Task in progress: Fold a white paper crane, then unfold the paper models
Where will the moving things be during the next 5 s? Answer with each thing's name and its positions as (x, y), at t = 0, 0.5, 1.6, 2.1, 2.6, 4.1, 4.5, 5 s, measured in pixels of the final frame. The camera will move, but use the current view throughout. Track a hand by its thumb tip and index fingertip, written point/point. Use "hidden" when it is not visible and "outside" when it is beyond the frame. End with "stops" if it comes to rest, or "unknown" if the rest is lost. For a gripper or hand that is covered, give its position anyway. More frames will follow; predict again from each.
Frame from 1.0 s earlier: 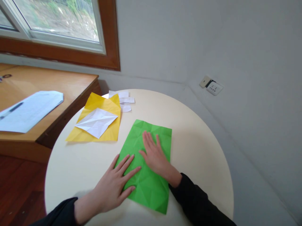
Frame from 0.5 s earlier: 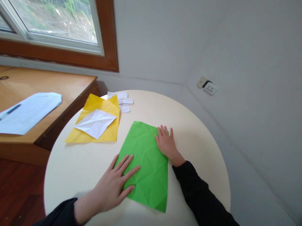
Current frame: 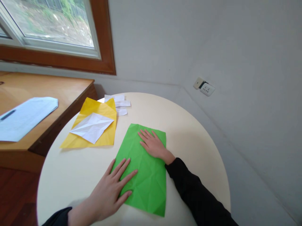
green origami paper: (142, 164) (144, 160) (147, 158) (154, 146) (157, 147) (156, 159) (157, 157) (147, 172)
left hand: (130, 191)/(138, 171) (136, 180)/(138, 164) (134, 191)/(142, 172) (135, 190)/(142, 172) (134, 190)/(142, 172) (134, 190)/(143, 172) (135, 190)/(143, 173) (118, 175)/(118, 156)
right hand: (140, 142)/(138, 133) (157, 140)/(162, 133) (140, 160)/(135, 147) (162, 138)/(160, 130) (155, 156)/(149, 144) (144, 170)/(139, 154) (169, 142)/(167, 133) (176, 152)/(178, 141)

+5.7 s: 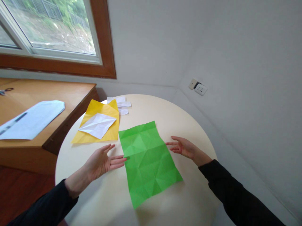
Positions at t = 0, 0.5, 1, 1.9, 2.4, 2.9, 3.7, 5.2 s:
green origami paper: (148, 160) (149, 161) (154, 108) (147, 138) (148, 140) (148, 142) (147, 144) (144, 128)
left hand: (116, 146)/(116, 145) (119, 144)/(120, 145) (112, 102)/(127, 104) (118, 140)/(127, 145) (123, 147)/(128, 151) (152, 152)/(154, 142) (152, 156)/(151, 143) (145, 126)/(145, 120)
right hand: (170, 138)/(169, 139) (167, 139)/(164, 137) (182, 106)/(175, 104) (168, 145)/(164, 146) (167, 148)/(164, 150) (167, 150)/(164, 152) (148, 142)/(142, 139) (147, 125)/(146, 120)

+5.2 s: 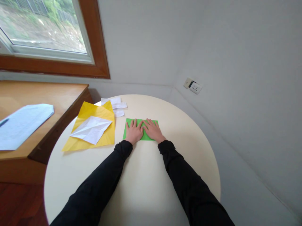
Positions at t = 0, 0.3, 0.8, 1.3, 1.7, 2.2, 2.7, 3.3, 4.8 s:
left hand: (142, 127)/(142, 121) (137, 124)/(136, 118) unknown
right hand: (144, 126)/(143, 121) (146, 123)/(145, 118) (146, 123)/(146, 118) (146, 124)/(145, 118) (146, 124)/(145, 118) (145, 124)/(145, 118) (165, 117)/(162, 112) (173, 119)/(166, 115) (147, 138)/(146, 134)

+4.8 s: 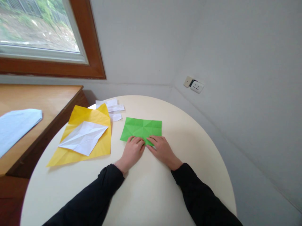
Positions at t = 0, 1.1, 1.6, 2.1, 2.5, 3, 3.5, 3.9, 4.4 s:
left hand: (144, 144)/(145, 145) (144, 150)/(145, 148) (144, 154)/(145, 146) (138, 151)/(141, 147) (140, 152)/(141, 147) (139, 157)/(140, 149) stops
right hand: (147, 145)/(146, 139) (149, 145)/(147, 140) (150, 145)/(148, 143) (154, 145)/(150, 143) (151, 146)/(148, 147) (151, 146)/(150, 147) (150, 139)/(152, 144) (148, 136)/(148, 139) (148, 135)/(148, 138)

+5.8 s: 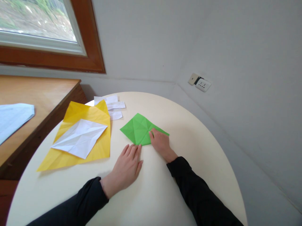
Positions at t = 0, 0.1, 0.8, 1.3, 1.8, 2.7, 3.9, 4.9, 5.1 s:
green origami paper: (143, 131) (143, 131) (143, 130) (143, 131) (142, 130) (142, 131) (143, 130) (139, 128) (136, 127)
left hand: (142, 160)/(142, 147) (142, 159)/(142, 147) (142, 160)/(141, 146) (142, 159)/(140, 146) (142, 158)/(142, 146) (142, 158)/(142, 146) (152, 156)/(151, 147) (142, 143)/(142, 135) (140, 140)/(140, 139)
right hand: (150, 132)/(151, 134) (150, 132)/(151, 134) (150, 131)/(151, 134) (150, 131)/(151, 133) (150, 132)/(150, 133) (150, 132)/(151, 133) (149, 132)/(151, 133) (169, 138)/(168, 131) (169, 139)/(169, 131)

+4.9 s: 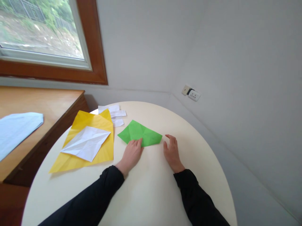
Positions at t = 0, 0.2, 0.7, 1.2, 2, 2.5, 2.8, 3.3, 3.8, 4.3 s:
green origami paper: (139, 134) (137, 133) (136, 134) (137, 129) (144, 140) stops
left hand: (142, 147)/(141, 140) (140, 145)/(140, 144) (140, 144)/(140, 144) (133, 139)/(136, 137) (134, 139)/(136, 138) (133, 144)/(137, 140) (133, 146)/(139, 142) (141, 156)/(143, 147) (139, 151)/(141, 146) (137, 153)/(142, 148)
right hand: (166, 142)/(165, 136) (166, 143)/(166, 136) (150, 143)/(147, 138) (155, 135)/(161, 128) (153, 138)/(156, 127) (158, 138)/(155, 129) (143, 151)/(139, 142) (152, 140)/(147, 135) (147, 162)/(141, 145) (147, 159)/(141, 143)

